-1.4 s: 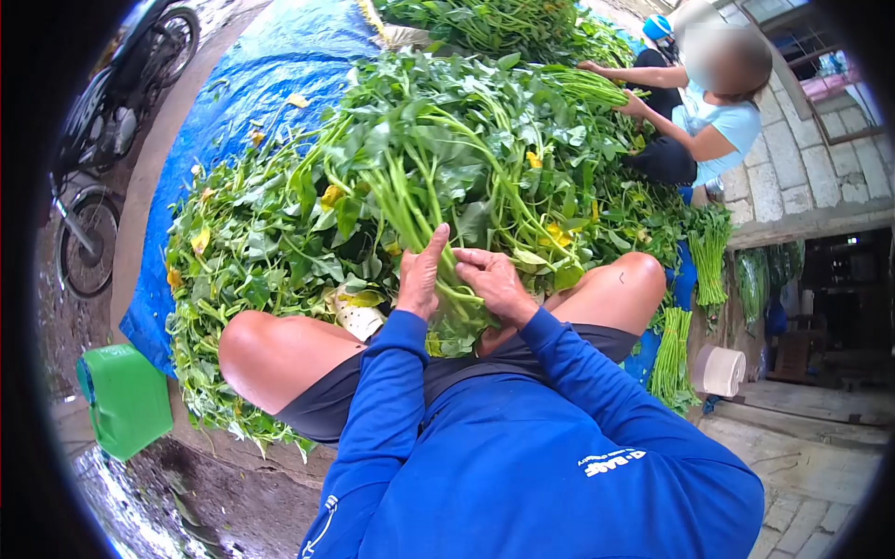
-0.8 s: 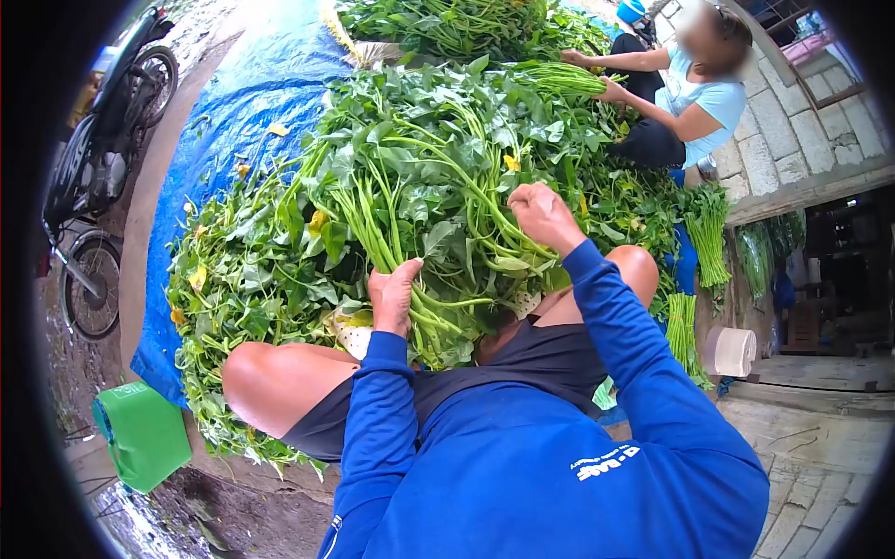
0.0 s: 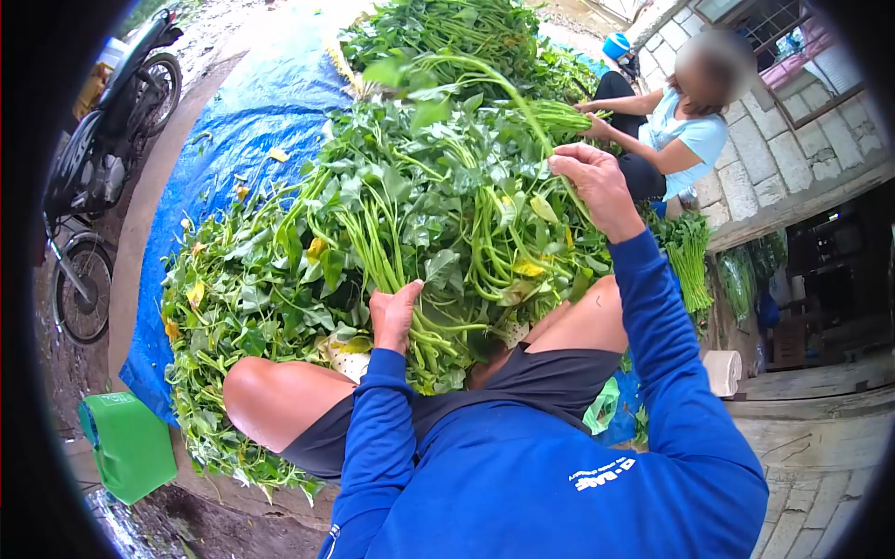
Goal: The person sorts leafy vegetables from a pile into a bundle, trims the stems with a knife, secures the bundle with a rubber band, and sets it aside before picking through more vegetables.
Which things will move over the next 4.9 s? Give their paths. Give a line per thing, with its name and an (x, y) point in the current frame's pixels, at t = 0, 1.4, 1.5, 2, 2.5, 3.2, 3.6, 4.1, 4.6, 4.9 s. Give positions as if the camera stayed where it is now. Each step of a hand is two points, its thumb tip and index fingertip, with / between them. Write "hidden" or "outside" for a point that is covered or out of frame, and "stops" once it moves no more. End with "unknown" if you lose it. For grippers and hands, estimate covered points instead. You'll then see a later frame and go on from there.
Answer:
bundle of leafy green stems: (378, 252) (384, 273) (373, 270) (365, 255) (364, 243) (375, 240) (391, 259) (390, 258) (387, 251) (383, 251)
leafy green stalk: hidden hidden hidden (487, 212) (501, 191) (498, 162) hidden hidden hidden hidden
left hand: (419, 283)/(413, 283) (420, 290)/(417, 294) (404, 286)/(398, 288) (400, 279)/(397, 285) (402, 267)/(398, 275) (413, 263)/(407, 263) (415, 267)/(424, 272) (428, 279)/(423, 272) stops
right hand: (553, 159)/(550, 157) (424, 325)/(417, 315) (435, 312)/(430, 303) (499, 245)/(486, 240) (522, 257)/(520, 258) (513, 245)/(507, 228) (448, 308)/(441, 299) (421, 267)/(413, 257) (419, 257)/(420, 254) (408, 264)/(406, 262)

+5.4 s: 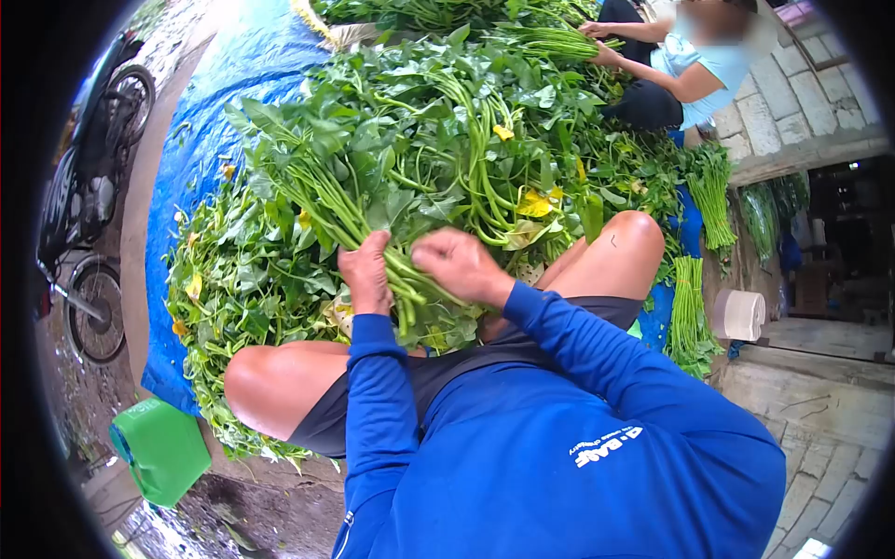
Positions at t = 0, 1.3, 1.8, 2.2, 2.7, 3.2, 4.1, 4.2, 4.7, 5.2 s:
bundle of leafy green stems: (336, 212) (359, 195) (368, 203) (381, 218) (357, 203) (362, 209) (283, 228) (271, 240) (318, 216) (334, 214)
leafy green stalk: hidden (508, 18) (419, 97) hidden hidden hidden hidden hidden hidden hidden
left hand: (383, 229)/(369, 223) (405, 232)/(398, 223) (412, 229)/(408, 226) (411, 231)/(421, 231) (413, 240)/(395, 240) (409, 258)/(400, 245) (332, 236)/(328, 238) (312, 236)/(313, 241) (358, 235)/(362, 242) (381, 241)/(372, 235)
right hand: (419, 257)/(418, 252) (529, 109)/(527, 87) (449, 173)/(451, 150) (427, 249)/(424, 233) (397, 238)/(386, 220) (369, 158)/(363, 154) (425, 300)/(424, 285) (438, 307)/(436, 294) (477, 198)/(486, 192) (504, 165)/(501, 157)

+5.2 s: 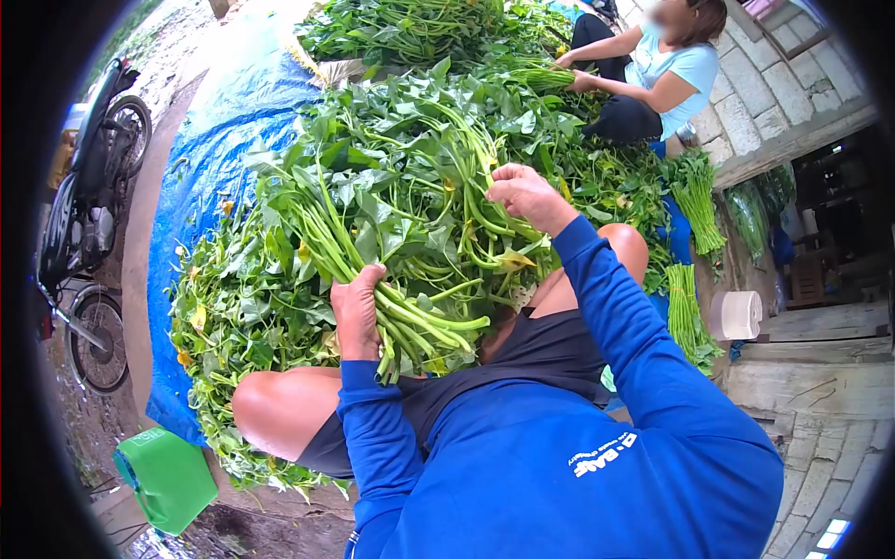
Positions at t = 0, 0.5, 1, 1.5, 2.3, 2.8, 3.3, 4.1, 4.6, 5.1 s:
bundle of leafy green stems: (333, 245) (339, 246) (351, 238) (368, 239) (376, 226) (303, 232) (273, 242) (256, 214) (206, 262) (224, 263)
leafy green stalk: (482, 157) (471, 147) (466, 61) hidden hidden hidden hidden hidden hidden hidden
left hand: (378, 268)/(369, 264) (382, 268)/(377, 269) (399, 267)/(392, 262) (401, 257)/(407, 257) (414, 275)/(407, 268) (346, 254)/(348, 255) (319, 250)/(322, 251) (288, 242)/(299, 239) (237, 263)/(246, 264) (263, 267)/(275, 268)
right hand: (489, 191)/(486, 183) (476, 169)/(472, 168) (484, 126)/(485, 117) (421, 277)/(420, 265) (408, 177)/(404, 182) (454, 290)/(443, 280) (441, 318)/(437, 315) (391, 311)/(369, 300) (424, 336)/(413, 316) (375, 197)/(379, 186)

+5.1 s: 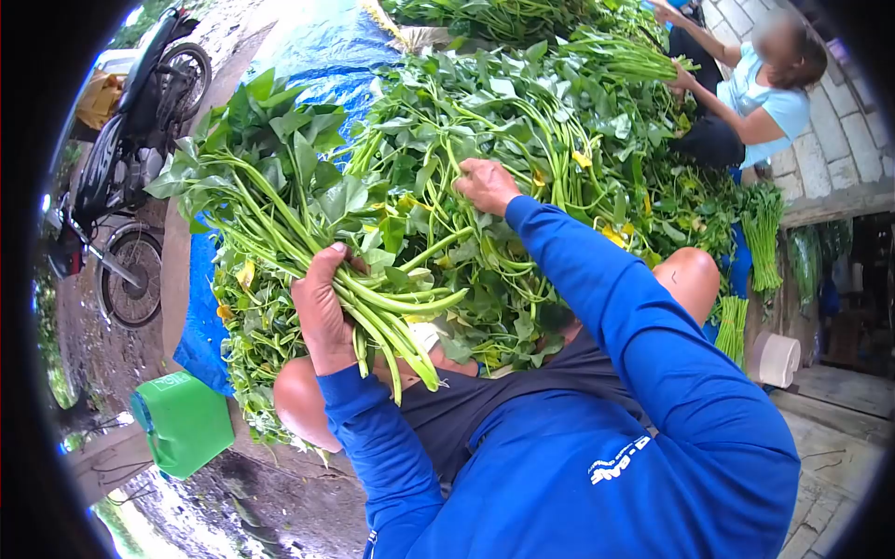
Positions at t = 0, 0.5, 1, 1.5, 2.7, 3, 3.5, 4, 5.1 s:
bundle of leafy green stems: (287, 235) (301, 225) (398, 206) (437, 231) (401, 222) (406, 217) (433, 223) stops
leafy green stalk: (453, 157) (574, 60) (576, 15) hidden hidden hidden hidden hidden hidden
leafy green stalk: hidden hidden hidden hidden (547, 146) (560, 118) (468, 188) hidden hidden
left hand: (333, 244)/(346, 247) (356, 240)/(365, 243) (450, 227)/(456, 236) (478, 247)/(484, 245) (448, 251)/(442, 240) (458, 247)/(453, 236) (485, 244)/(482, 235) (488, 243)/(479, 225) (488, 246)/(479, 236)
right hand: (459, 178)/(463, 166) (592, 62)/(566, 68) (586, 19)/(562, 22) (503, 258)/(503, 261) (560, 187)/(564, 180) (574, 178)/(568, 158) (514, 262)/(514, 239) (462, 225)/(464, 216) (522, 125)/(526, 124)

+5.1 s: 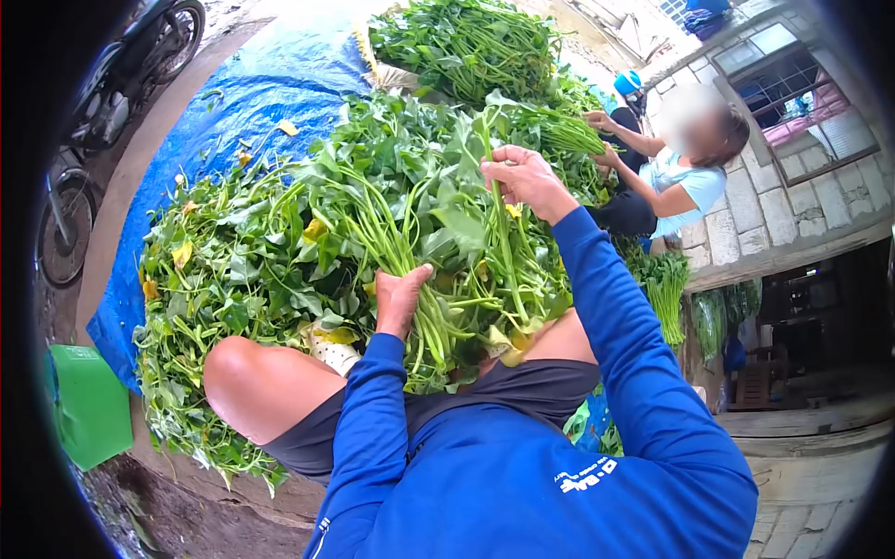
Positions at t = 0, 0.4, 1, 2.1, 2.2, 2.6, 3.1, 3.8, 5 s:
bundle of leafy green stems: (385, 240) (388, 243) (382, 255) (376, 224) (368, 217) (324, 220) (338, 217) (306, 223) (340, 217)
leafy green stalk: (498, 203) (477, 211) hidden hidden hidden hidden hidden hidden hidden
left hand: (428, 268)/(418, 260) (431, 265)/(418, 260) (424, 278)/(417, 274) (408, 247)/(399, 235) (404, 246)/(392, 232) (356, 234)/(358, 238) (369, 235)/(373, 239) (339, 239)/(346, 240) (372, 242)/(373, 248)
right hand: (482, 167)/(483, 168) (449, 173)/(452, 165) (419, 233)/(417, 222) (473, 315)/(471, 320) (458, 340)/(461, 339) (486, 367)/(484, 354) (457, 312)/(457, 303) (473, 294)/(460, 271) (483, 250)/(488, 254)

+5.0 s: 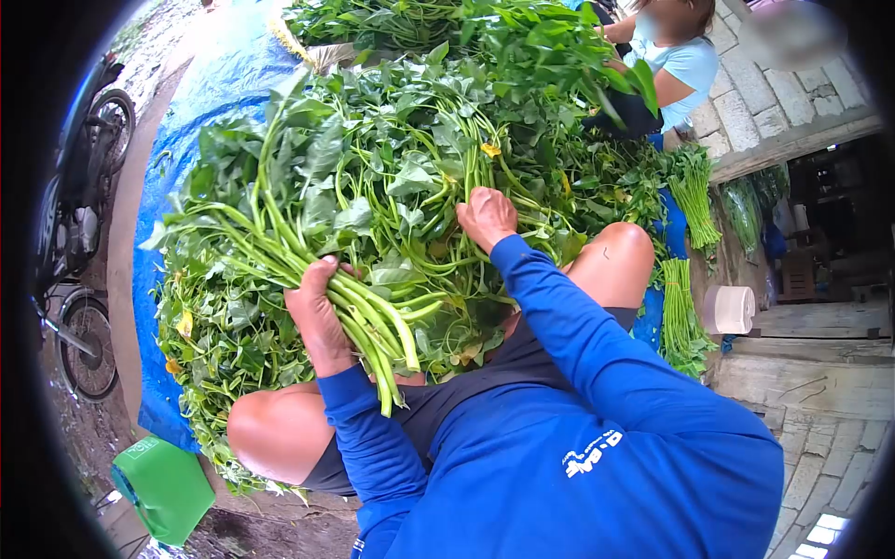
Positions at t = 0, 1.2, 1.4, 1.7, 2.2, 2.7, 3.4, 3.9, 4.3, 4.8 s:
bundle of leafy green stems: (282, 249) (348, 230) (361, 242) (373, 245) (372, 243) (369, 233) (368, 230) (351, 239) (307, 233) (298, 238)
leafy green stalk: (470, 170) (483, 55) (391, 197) hidden hidden hidden hidden hidden hidden hidden
left hand: (323, 259)/(329, 263) (395, 252)/(384, 240) (408, 255)/(407, 250) (412, 258)/(419, 256) (410, 263)/(408, 252) (409, 261)/(404, 244) (398, 256)/(411, 244) (389, 253)/(382, 245) (357, 250)/(338, 235) (349, 255)/(326, 238)
right hand: (466, 206)/(474, 207) (523, 156)/(527, 133) (460, 250)/(459, 241) (448, 285)/(439, 270) (415, 257)/(413, 235) (405, 227)/(401, 221) (419, 243)/(416, 237) (481, 229)/(472, 224) (455, 328)/(458, 338) (447, 307)/(448, 321)

